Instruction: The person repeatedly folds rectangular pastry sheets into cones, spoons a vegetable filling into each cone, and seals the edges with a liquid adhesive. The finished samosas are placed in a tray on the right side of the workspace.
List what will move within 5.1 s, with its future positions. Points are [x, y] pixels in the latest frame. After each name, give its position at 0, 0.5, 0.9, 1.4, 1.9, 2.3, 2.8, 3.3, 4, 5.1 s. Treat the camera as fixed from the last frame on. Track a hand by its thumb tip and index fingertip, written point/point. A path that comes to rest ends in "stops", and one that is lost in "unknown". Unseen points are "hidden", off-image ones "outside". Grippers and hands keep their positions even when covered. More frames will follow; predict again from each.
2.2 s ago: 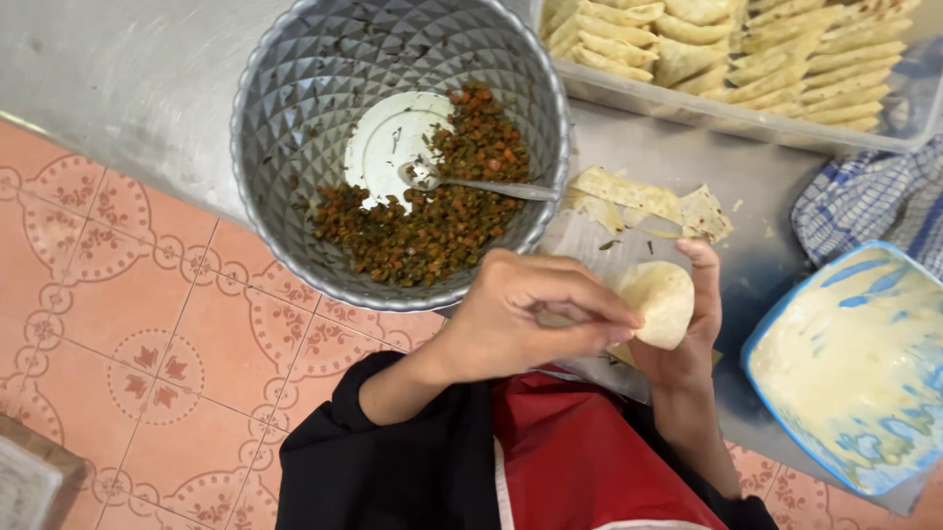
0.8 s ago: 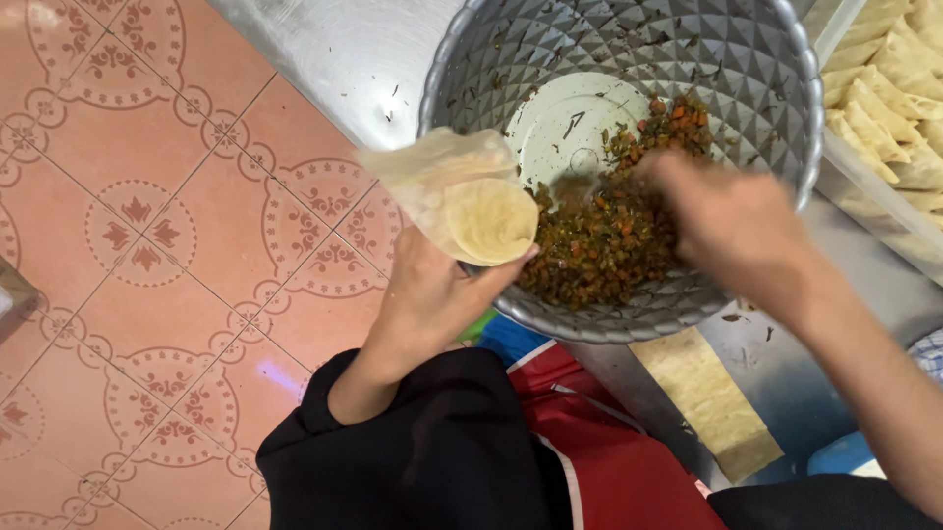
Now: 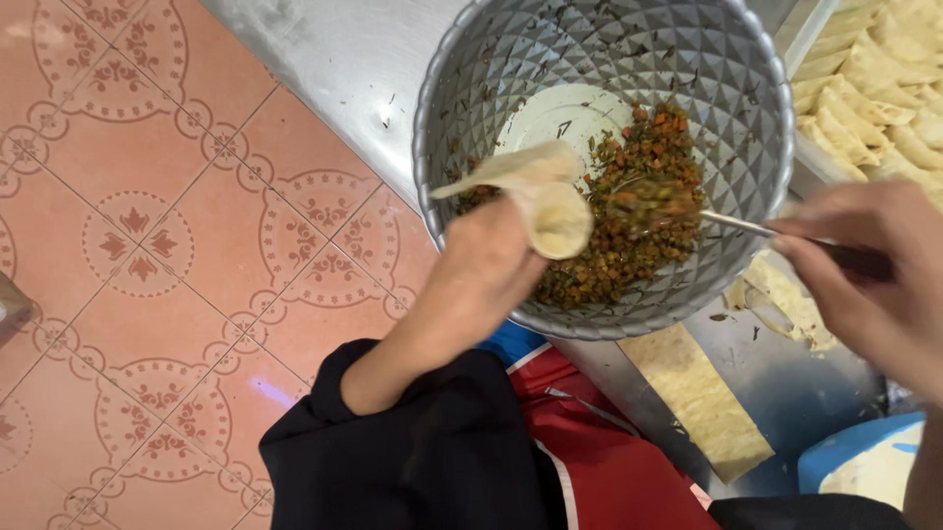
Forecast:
metal spoon: [725, 221] [744, 246] [725, 254] stops
thin samosa pastry sheet: [542, 203] [652, 227] [675, 265] [822, 403] [918, 469] [884, 435] [867, 455] [894, 514] [782, 485] [900, 521]
left hand: [555, 242]/[557, 204] [665, 291]/[662, 220] [666, 315]/[690, 276] [808, 463]/[856, 412] [899, 495]/[883, 442] [847, 486]/[867, 470] [834, 465]/[820, 454] [894, 529]/[899, 519] [780, 500]/[852, 486] outside/[916, 489]
right hand: [775, 244]/[790, 219] [823, 333]/[843, 352] [732, 331]/[755, 281] [810, 438]/[823, 393] [891, 478]/[917, 466] [928, 499]/outside [861, 496]/outside [869, 526]/[925, 492] [786, 514]/[828, 497] outside/[928, 518]

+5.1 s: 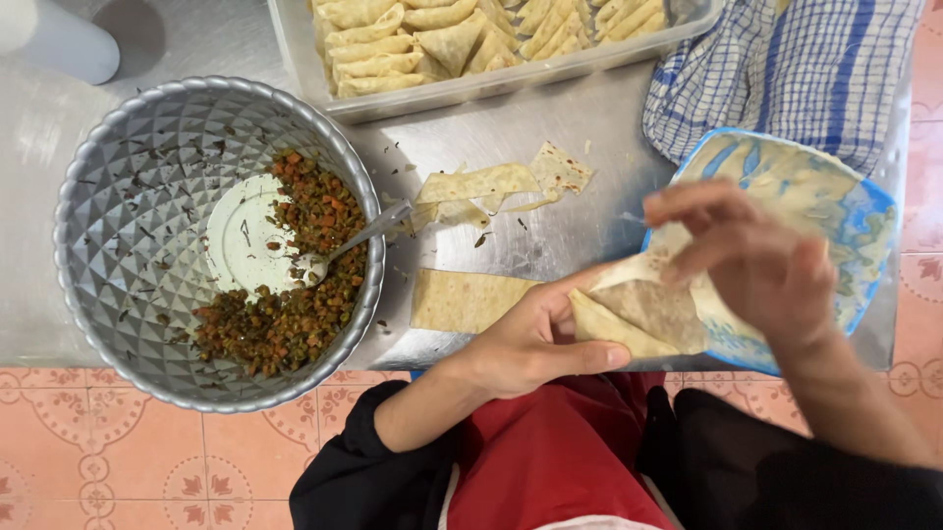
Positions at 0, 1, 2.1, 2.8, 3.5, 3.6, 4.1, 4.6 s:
thin samosa pastry sheet: [637, 312] [601, 308] [602, 311] [573, 298] [430, 55] [424, 56] [408, 87] [408, 87]
left hand: [619, 354]/[645, 267] [606, 368]/[618, 257] [607, 341]/[623, 321] [577, 308]/[579, 284] [453, 332]/[445, 324] [445, 331]/[439, 322] [450, 302]/[407, 270] [494, 330]/[495, 306]
right hand: [814, 255]/[669, 283] [637, 330]/[656, 307] [673, 325]/[714, 268] [622, 310]/[637, 252] [469, 32]/outside [474, 39]/[459, 6] [577, 216]/[583, 197] [602, 327]/[612, 315]

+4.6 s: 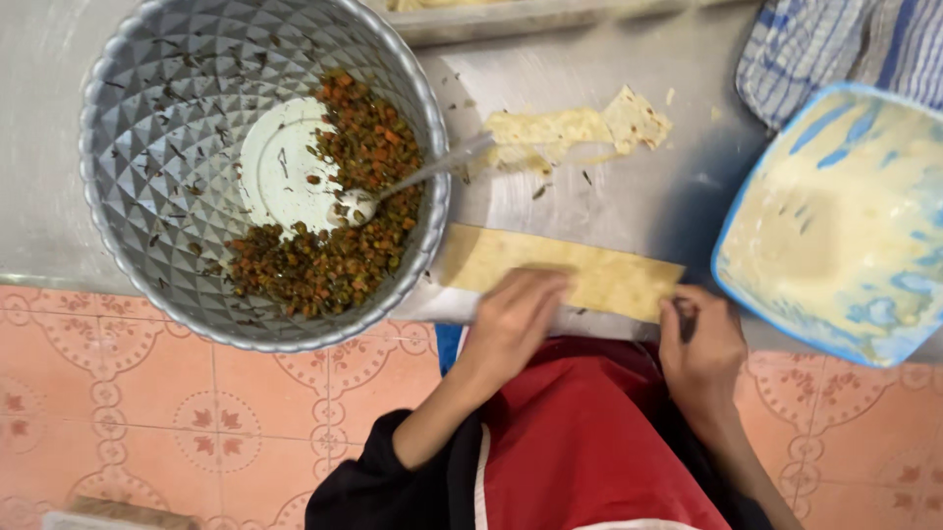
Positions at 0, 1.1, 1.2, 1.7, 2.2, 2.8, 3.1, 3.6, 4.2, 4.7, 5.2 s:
metal spoon: [415, 177] [415, 177] [415, 177] [415, 177] [415, 177] [415, 177] [415, 177] [415, 177] [280, 139] [375, 230] [403, 184]
thin samosa pastry sheet: [563, 268] [574, 268] [583, 275] [519, 278] [587, 247] [533, 332] [509, 336] [363, 454] outside outside [54, 349]
thin samosa pastry sheet: hidden hidden [623, 293] [458, 326] stops
stack of rectangular pastry sheets: [566, 274] [563, 275] [594, 286] [458, 330] stops
left hand: [551, 293]/[557, 267] [606, 314]/[602, 304] [557, 310]/[555, 297] [555, 456]/[559, 422] [582, 297]/[588, 253] [514, 322]/[519, 307] [493, 348]/[512, 281] [429, 433]/[444, 383] [187, 317]/[139, 296] [186, 298]/[132, 289] [240, 301]/[186, 272]
right hand: [662, 299]/[678, 288] [652, 320]/[681, 297] [660, 314]/[688, 299] [656, 303]/[663, 298] [611, 246]/[686, 192] [593, 313]/[637, 272] [569, 308]/[617, 257] [527, 370]/[489, 345] [283, 144]/[229, 145] [331, 241]/[318, 239] [356, 199]/[330, 174]

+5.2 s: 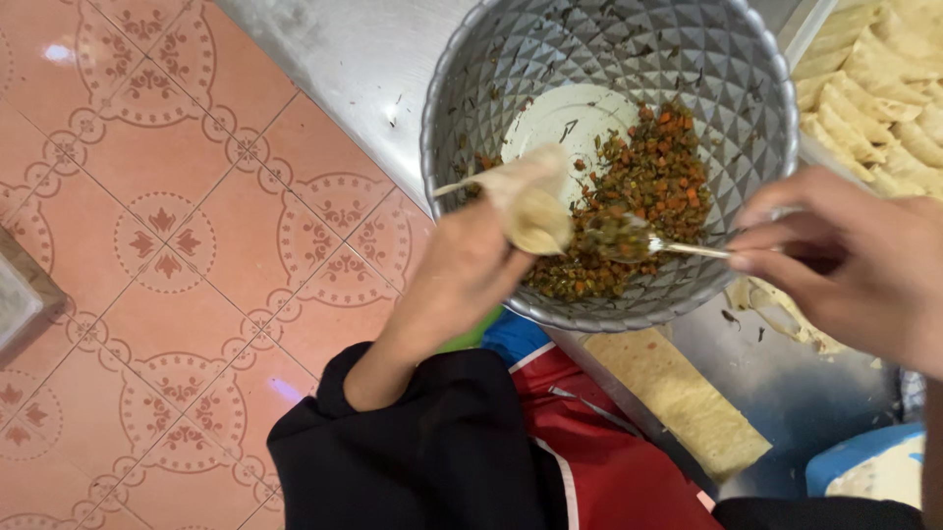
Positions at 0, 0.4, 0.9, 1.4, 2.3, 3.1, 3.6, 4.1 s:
metal spoon: [695, 250] [724, 254] [729, 274] [632, 227] stops
thin samosa pastry sheet: [528, 202] [650, 239] [641, 215] [750, 335] [897, 425] [884, 411] [878, 420] outside
left hand: [554, 243]/[550, 191] [662, 318]/[652, 200] [683, 287]/[653, 203] [751, 399]/[784, 321] [913, 472]/outside [874, 467]/[880, 435] [857, 471]/[902, 436] [869, 516]/[914, 528]
right hand: [736, 259]/[740, 228] [772, 307]/[787, 318] [760, 350]/[758, 346] [761, 394]/[771, 331] [847, 451]/[830, 417] [879, 461]/[895, 434] [894, 493]/outside [875, 490]/[927, 466]

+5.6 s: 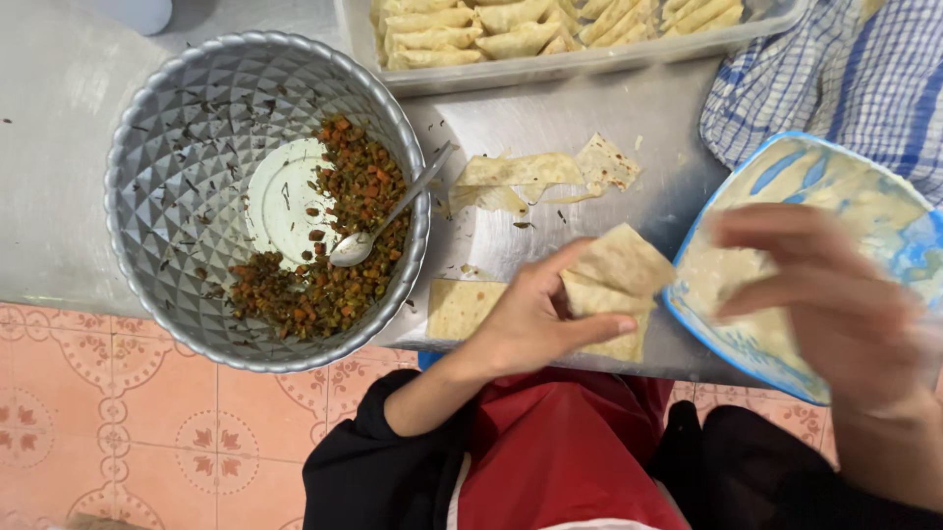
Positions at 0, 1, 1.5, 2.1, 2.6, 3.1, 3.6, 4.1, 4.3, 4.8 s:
thin samosa pastry sheet: [614, 274] [623, 284] [639, 322] [619, 326] [594, 294] [541, 27] [534, 31] [558, 13] [558, 17] outside
left hand: [628, 325]/[631, 255] [639, 324]/[639, 237] [631, 338]/[640, 288] [622, 353]/[645, 344] [598, 301]/[591, 250] [491, 306]/[483, 294] [519, 319]/[521, 298] [483, 40]/[484, 32] [495, 27]/[501, 21] [492, 35]/[502, 2]
right hand: [884, 327]/[725, 313] [657, 326]/[722, 272] [682, 326]/[751, 275] [686, 326]/[697, 239] [651, 313]/[683, 262] [587, 7]/outside [549, 20]/outside outside [590, 3]/outside outside

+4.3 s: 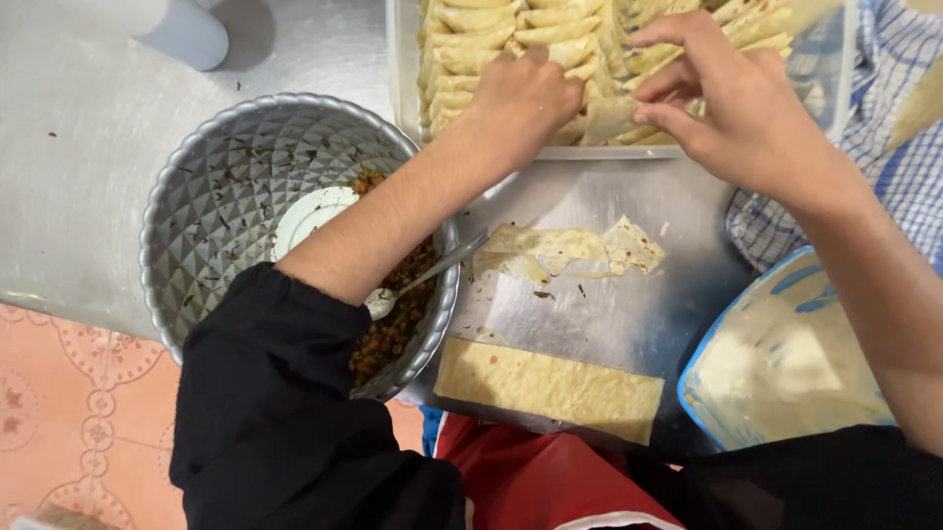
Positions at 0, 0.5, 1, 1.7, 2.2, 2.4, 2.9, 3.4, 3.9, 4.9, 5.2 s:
thin samosa pastry sheet: [610, 119] [572, 103] [560, 135] [531, 124] [555, 125] [552, 122] [561, 151] [561, 151] [561, 151] hidden hidden
thin samosa pastry sheet: [548, 387] [548, 387] [548, 387] [548, 387] [548, 387] [548, 387] [548, 387] [535, 379] [554, 366] [466, 387] [500, 373]
stack of rectangular pastry sheets: [548, 390] [548, 390] [548, 390] [548, 390] [548, 390] [548, 390] [548, 390] [548, 390] [636, 366] [533, 367] [563, 362]
left hand: [541, 106]/[548, 101] [537, 111]/[551, 84] [524, 122]/[536, 110] [505, 110]/[503, 104] [518, 124]/[520, 119] [518, 115]/[523, 107] [449, 276]/[451, 269] [609, 449]/[608, 404] [608, 420]/[613, 406] [452, 418]/[426, 406] [565, 421]/[567, 408]
right hand: [643, 111]/[643, 40] [605, 87]/[596, 45] [586, 118]/[567, 76] [555, 121]/[527, 72] [583, 115]/[559, 71] [579, 119]/[559, 75] [668, 380]/[639, 329] [614, 413]/[636, 403] [618, 414]/[653, 388] [614, 364]/[630, 359] [600, 393]/[638, 365]

